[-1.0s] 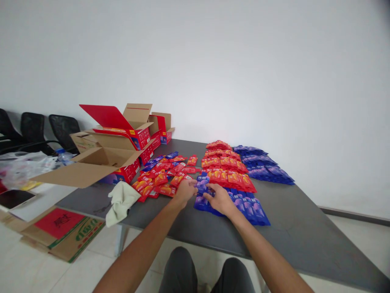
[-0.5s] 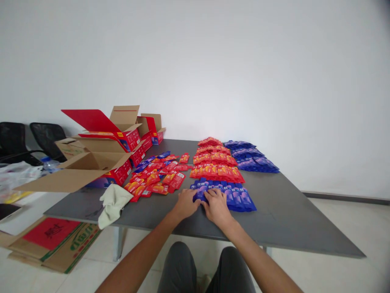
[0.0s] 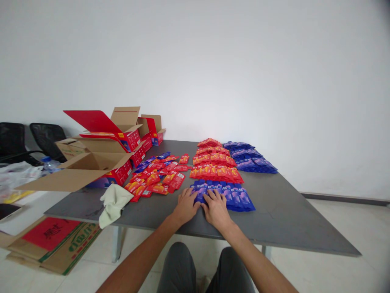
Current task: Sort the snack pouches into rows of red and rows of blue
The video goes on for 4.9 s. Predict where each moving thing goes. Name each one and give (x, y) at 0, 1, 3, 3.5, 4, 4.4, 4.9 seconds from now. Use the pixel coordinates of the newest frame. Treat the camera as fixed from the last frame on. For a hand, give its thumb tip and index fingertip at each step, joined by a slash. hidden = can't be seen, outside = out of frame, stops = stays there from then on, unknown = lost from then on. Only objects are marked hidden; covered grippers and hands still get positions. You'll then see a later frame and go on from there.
blue snack pouch: hidden hidden (168, 171) (193, 181) (224, 187) (240, 195) (241, 196)
left hand: (198, 203)/(200, 191) (173, 188)/(177, 182) (165, 179)/(167, 179) (192, 187)/(189, 181) (224, 195)/(224, 187) (239, 203)/(237, 197) (240, 207)/(239, 196)
right hand: (204, 204)/(203, 195) (176, 185)/(175, 184) (165, 172)/(164, 177) (194, 186)/(196, 180) (228, 191)/(229, 185) (243, 197)/(243, 199) (245, 200)/(244, 197)

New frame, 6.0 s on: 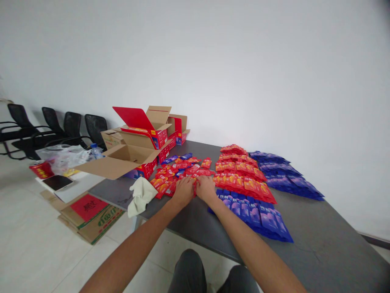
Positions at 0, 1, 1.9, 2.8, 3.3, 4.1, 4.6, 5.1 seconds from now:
blue snack pouch: hidden hidden (180, 171) (186, 171) (189, 178) (205, 191) (226, 196) (250, 207)
left hand: (193, 185)/(195, 182) (177, 174)/(181, 173) (176, 172)/(175, 168) (181, 172)/(179, 170) (190, 174)/(187, 174) (207, 179)/(205, 182) (230, 197)/(227, 190) (255, 213)/(249, 203)
right hand: (199, 182)/(197, 181) (185, 183)/(182, 175) (185, 183)/(183, 175) (185, 178)/(184, 179) (191, 183)/(192, 189) (210, 189)/(210, 198) (229, 205)/(232, 193) (258, 223)/(256, 212)

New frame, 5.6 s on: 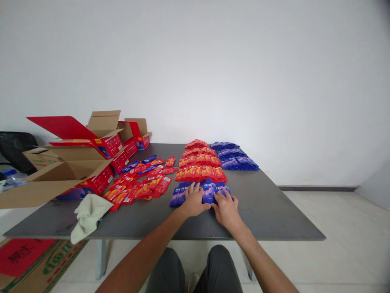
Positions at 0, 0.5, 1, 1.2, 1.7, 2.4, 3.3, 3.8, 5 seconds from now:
blue snack pouch: (146, 170) (146, 170) (146, 170) (146, 170) (146, 170) hidden (150, 169) (160, 172) (189, 189)
left hand: (210, 206)/(204, 190) (209, 207)/(203, 191) (197, 201)/(194, 187) (185, 194)/(185, 184) (149, 178)/(152, 178) unknown
right hand: (214, 203)/(213, 196) (214, 205)/(213, 196) (201, 196)/(198, 187) (189, 190)/(187, 184) (154, 176)/(156, 179) (151, 175)/(151, 177) (148, 179)/(148, 180) (159, 179)/(161, 186) (191, 201)/(192, 192)

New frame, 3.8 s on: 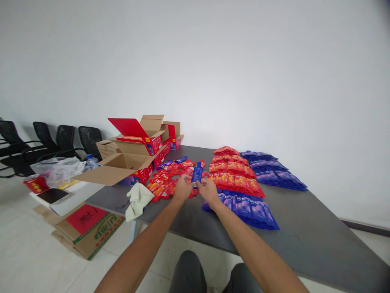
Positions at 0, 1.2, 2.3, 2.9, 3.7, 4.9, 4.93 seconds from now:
blue snack pouch: (197, 175) (225, 197) (223, 200) hidden hidden hidden hidden
blue snack pouch: hidden (181, 160) (181, 160) (181, 160) (181, 157) (190, 163) (190, 164)
left hand: (194, 183)/(191, 178) (224, 212)/(225, 195) (224, 208)/(223, 195) (185, 178)/(187, 175) (181, 160)/(180, 160) (189, 167)/(189, 162) (190, 169)/(190, 163)
right hand: (197, 182)/(197, 188) (228, 210)/(229, 201) (226, 203)/(225, 196) (190, 176)/(190, 174) (183, 166)/(182, 161) unknown

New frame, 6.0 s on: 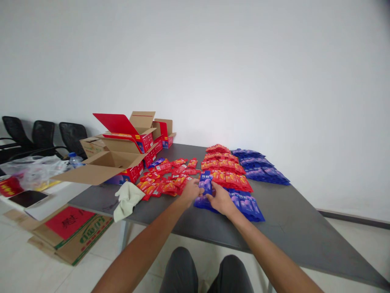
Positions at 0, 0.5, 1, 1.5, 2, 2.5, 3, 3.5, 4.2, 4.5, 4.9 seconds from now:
blue snack pouch: (206, 184) (212, 196) (210, 197) (210, 197) hidden hidden hidden hidden hidden hidden hidden
blue snack pouch: (157, 163) (157, 163) (157, 163) (157, 163) (157, 163) (157, 163) (161, 159) (166, 158) (182, 173) (189, 179) (209, 189)
left hand: (206, 190)/(204, 184) (212, 211)/(210, 197) (212, 211)/(210, 198) (204, 204)/(206, 192) (173, 177)/(175, 175) (160, 162)/(162, 161) (162, 162)/(160, 160) (161, 159)/(162, 158) (175, 170)/(179, 166) (189, 181)/(185, 176) (209, 193)/(206, 183)
right hand: (208, 194)/(210, 183) (217, 206)/(216, 202) (217, 208)/(216, 203) (212, 204)/(210, 194) (178, 177)/(177, 174) (169, 170)/(167, 165) (171, 168)/(169, 165) (176, 166)/(174, 165) (185, 174)/(185, 173) (190, 184)/(192, 177) (210, 198)/(213, 186)

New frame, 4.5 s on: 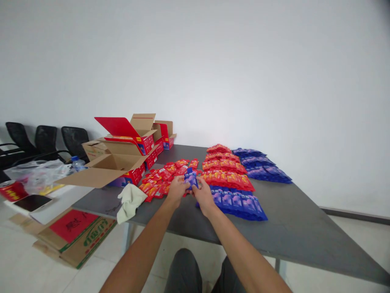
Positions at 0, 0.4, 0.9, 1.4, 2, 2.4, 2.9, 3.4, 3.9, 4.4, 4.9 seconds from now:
blue snack pouch: (191, 180) (212, 189) (235, 197) (238, 201) hidden hidden hidden hidden hidden hidden hidden
row of blue snack pouches: (231, 202) (231, 202) (231, 202) (231, 202) (227, 202) (227, 202) (230, 203) (241, 206) (259, 212) (278, 214) (286, 211)
left hand: (191, 181)/(187, 177) (211, 193)/(208, 184) (232, 199)/(233, 193) (235, 201)/(233, 199) (228, 224)/(222, 193) (227, 216)/(224, 195) (231, 217)/(228, 196) (247, 223)/(242, 201) (274, 230)/(266, 206) (296, 234)/(286, 209) (306, 229)/(295, 205)
right hand: (192, 185)/(194, 178) (213, 199)/(215, 186) (235, 210)/(239, 196) (237, 212)/(240, 200) (238, 220)/(241, 197) (238, 216)/(240, 198) (243, 217)/(244, 200) (260, 223)/(259, 204) (286, 230)/(283, 211) (310, 234)/(306, 214) (319, 229)/(315, 210)

